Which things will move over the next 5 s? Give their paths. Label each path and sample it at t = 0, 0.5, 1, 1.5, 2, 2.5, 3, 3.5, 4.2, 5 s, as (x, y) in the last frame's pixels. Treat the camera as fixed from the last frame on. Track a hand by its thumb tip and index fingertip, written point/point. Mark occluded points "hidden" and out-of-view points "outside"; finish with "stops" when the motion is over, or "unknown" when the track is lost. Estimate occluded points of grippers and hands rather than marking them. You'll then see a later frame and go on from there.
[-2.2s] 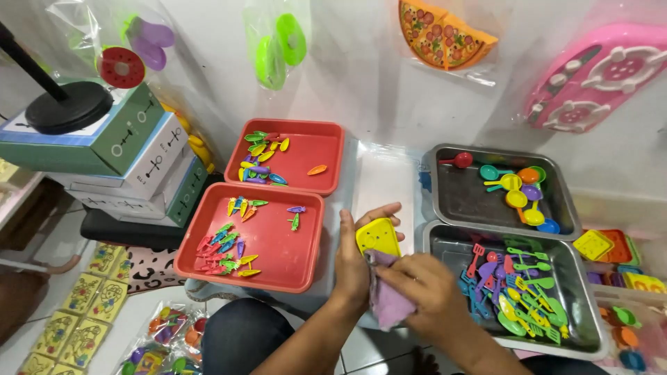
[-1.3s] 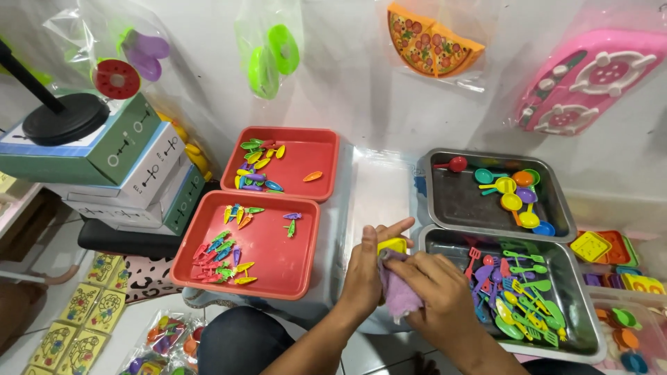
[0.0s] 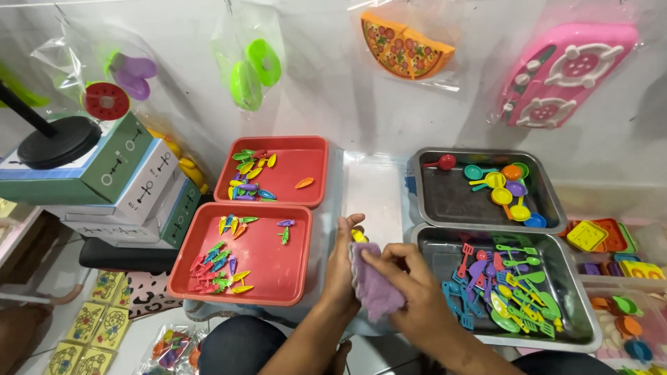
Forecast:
yellow toy stove: (359, 237) (365, 243) (356, 229) (365, 249) (374, 268) (349, 234) (353, 236) (358, 239) (356, 230) (347, 239)
purple cloth: (375, 281) (410, 269) (370, 255) (394, 244) (395, 246) (368, 269) (384, 258) (376, 284) (375, 265) (404, 248)
left hand: (337, 223)/(364, 218) (353, 226)/(361, 198) (329, 235)/(368, 203) (381, 249)/(398, 259) (365, 232)/(382, 209) (328, 218)/(344, 195) (347, 263)/(379, 214) (335, 240)/(350, 204) (340, 241)/(354, 205) (349, 223)/(346, 203)
right hand: (378, 301)/(363, 258) (414, 265)/(406, 248) (375, 299)/(361, 245) (383, 271)/(378, 229) (387, 270)/(378, 231) (379, 307)/(363, 258) (366, 314)/(352, 256) (378, 318)/(358, 281) (371, 287)/(355, 257) (420, 252)/(410, 243)

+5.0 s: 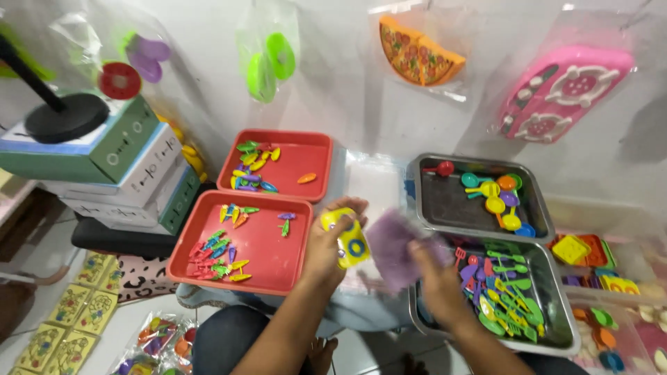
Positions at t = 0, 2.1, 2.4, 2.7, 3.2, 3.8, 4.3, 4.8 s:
yellow toy stove: (346, 236) (362, 224) stops
purple cloth: (401, 248) hidden (329, 200) (340, 202) (365, 226) (392, 244) (377, 234) (385, 244)
small orange toy pot: hidden hidden (649, 320) (520, 232) (384, 227) (420, 242) (405, 236) (405, 237)
right hand: (418, 252)/(408, 243) (597, 334)/(609, 334) (638, 325)/(640, 307) (530, 241)/(515, 218) (388, 243)/(387, 215) (426, 251)/(415, 231) (403, 256)/(408, 223) (401, 259)/(405, 223)

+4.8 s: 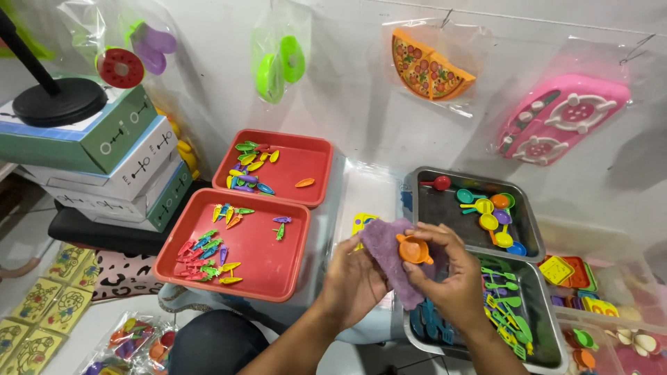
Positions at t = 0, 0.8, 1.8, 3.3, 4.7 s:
purple cloth: (393, 256) (384, 260) (387, 249) (385, 256) (352, 221)
small orange toy pot: (414, 250) (390, 272) (406, 264) (402, 259) (424, 232)
left hand: (360, 240)/(400, 236) (374, 254)/(385, 270) (395, 265)/(394, 272) (385, 267)/(379, 268) (323, 204)/(349, 198)
right hand: (409, 272)/(415, 237) (389, 292)/(388, 262) (403, 279)/(396, 243) (404, 268)/(397, 242) (438, 226)/(438, 225)

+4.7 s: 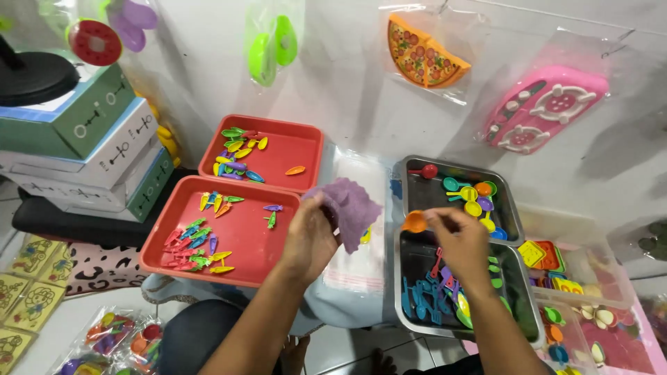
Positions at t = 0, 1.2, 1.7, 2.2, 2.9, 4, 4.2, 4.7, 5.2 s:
purple cloth: (347, 209) (324, 212) (333, 212) (346, 217) (355, 221) (390, 260) (408, 267) (399, 271) (397, 274)
small orange toy pot: (415, 222) hidden hidden (360, 219) stops
red toy utensil set: hidden (449, 263) (449, 263) (449, 263) (472, 243) (415, 257) (428, 256) (426, 278) (419, 278)
left hand: (319, 192)/(344, 187) (330, 207)/(331, 206) (333, 209)/(331, 201) (342, 211)/(347, 210) (350, 217)/(355, 217) (382, 239)/(391, 262) (374, 262)/(408, 250) (402, 265)/(397, 272) (398, 266)/(394, 273)

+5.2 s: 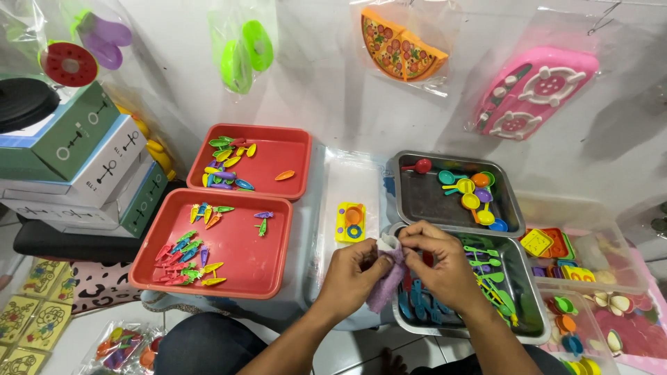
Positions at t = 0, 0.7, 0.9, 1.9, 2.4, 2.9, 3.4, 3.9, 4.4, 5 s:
purple cloth: (387, 271) (391, 266) (391, 259) (374, 262) (367, 250) (369, 258) (369, 257) (383, 275) (382, 277) (379, 265)
red toy utensil set: (409, 274) (413, 284) (411, 278) (403, 250) (397, 239) (401, 234) (401, 242) (405, 277) (402, 282) (426, 248)
left hand: (387, 262)/(384, 270) (391, 263)/(393, 262) (388, 263)/(393, 252) (380, 251)/(370, 250) (367, 236)/(374, 240) (375, 246)/(372, 243) (370, 241)/(376, 240) (389, 274)/(392, 257) (391, 273)/(390, 262) (381, 252)/(385, 251)
right hand: (407, 256)/(397, 248) (410, 251)/(406, 243) (415, 244)/(412, 237) (407, 252)/(406, 234) (410, 247)/(408, 230) (400, 257)/(398, 226) (387, 261)/(391, 253) (411, 254)/(402, 244) (410, 259)/(404, 252) (446, 226)/(440, 224)

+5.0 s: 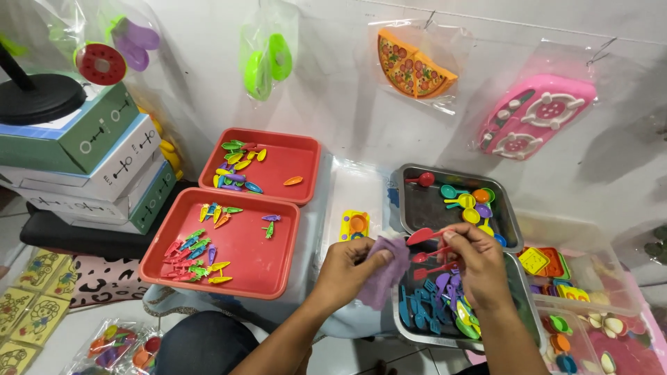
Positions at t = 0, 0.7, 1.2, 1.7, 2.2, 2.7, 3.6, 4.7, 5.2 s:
purple cloth: (384, 270) (383, 268) (379, 269) (374, 264) (375, 264) (329, 210) (328, 211) (372, 237) (373, 242)
red toy utensil set: (430, 255) (407, 254) (406, 255) (398, 253) (400, 252) (411, 225) (362, 266) (362, 266) hidden
yellow toy pan: (471, 216) (471, 216) (471, 216) (471, 216) (471, 216) (471, 216) (471, 216) (397, 233) (384, 246)
left hand: (386, 257)/(390, 257) (387, 258)/(391, 258) (382, 260)/(378, 267) (383, 258)/(375, 263) (386, 254)/(365, 270) (300, 194)/(324, 193) (312, 201)/(320, 201) (371, 234)/(377, 236) (375, 250)/(369, 248)
right hand: (449, 236)/(444, 234) (411, 250)/(407, 236) (408, 256)/(407, 244) (406, 260)/(403, 245) (410, 254)/(414, 232) (431, 226)/(440, 208) (492, 203)/(492, 196) (399, 230)/(404, 230) (403, 259)/(400, 249)

